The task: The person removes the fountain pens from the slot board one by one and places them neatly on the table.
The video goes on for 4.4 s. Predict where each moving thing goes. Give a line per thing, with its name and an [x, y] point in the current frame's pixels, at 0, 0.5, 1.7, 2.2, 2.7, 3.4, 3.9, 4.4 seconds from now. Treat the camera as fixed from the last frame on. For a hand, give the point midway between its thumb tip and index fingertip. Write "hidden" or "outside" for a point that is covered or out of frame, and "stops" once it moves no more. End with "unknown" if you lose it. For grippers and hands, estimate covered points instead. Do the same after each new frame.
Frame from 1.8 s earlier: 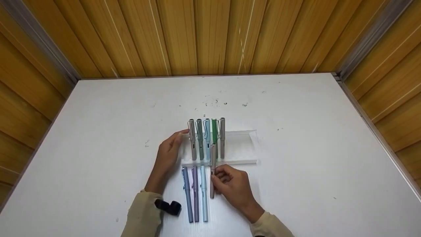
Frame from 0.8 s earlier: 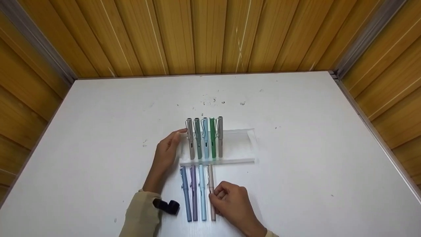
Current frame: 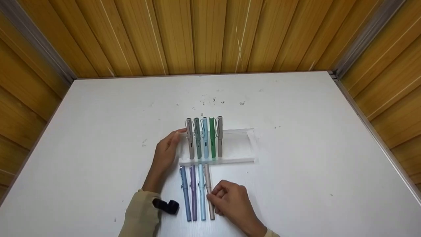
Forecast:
pinkish grey fountain pen: [220, 137] [220, 137] [220, 137] [220, 136] [220, 136] [221, 136] [225, 137] [229, 139]
right hand: [213, 198] [217, 180] [226, 147] stops

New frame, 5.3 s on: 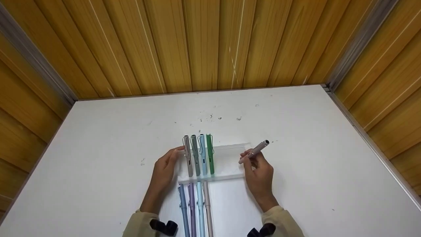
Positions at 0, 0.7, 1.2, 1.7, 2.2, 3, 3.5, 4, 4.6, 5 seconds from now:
pinkish grey fountain pen: hidden [272, 153] [280, 157] [282, 169] [274, 177] [251, 186] [234, 192] [221, 198] [219, 205] [218, 207]

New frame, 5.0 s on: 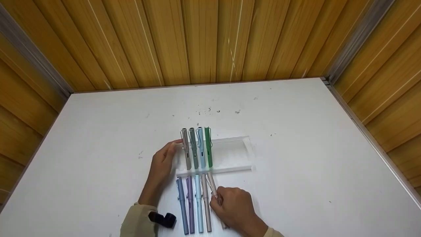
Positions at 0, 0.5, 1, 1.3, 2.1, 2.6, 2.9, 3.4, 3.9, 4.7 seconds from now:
right hand: [222, 203] [219, 204] [219, 200] [219, 197] [218, 197] [218, 197] [218, 198] [218, 197] [218, 193] [219, 174]

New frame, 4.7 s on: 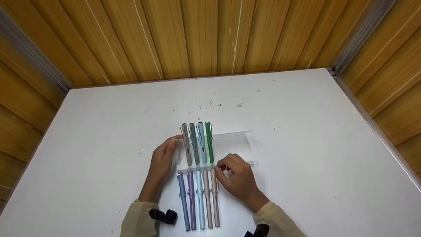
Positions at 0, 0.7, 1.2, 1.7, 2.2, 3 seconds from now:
right hand: [221, 170] [215, 152] [213, 158] [213, 157] [213, 157] [216, 155]

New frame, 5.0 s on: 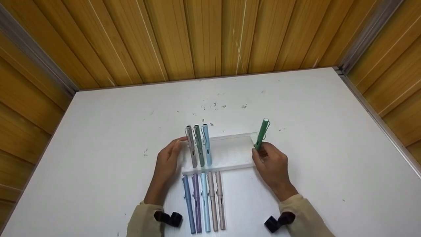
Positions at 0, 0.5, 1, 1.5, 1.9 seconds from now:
bright green fountain pen: hidden [269, 135] [270, 137] [268, 153] [263, 164]

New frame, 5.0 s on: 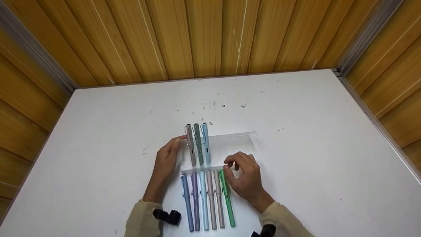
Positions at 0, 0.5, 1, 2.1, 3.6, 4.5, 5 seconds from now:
light blue fountain pen: [207, 144] [207, 144] [207, 144] [209, 142] [223, 138] [250, 137] [263, 136]
right hand: [229, 166] [218, 149] [210, 152] [212, 156] [225, 148] [252, 147] [264, 146]

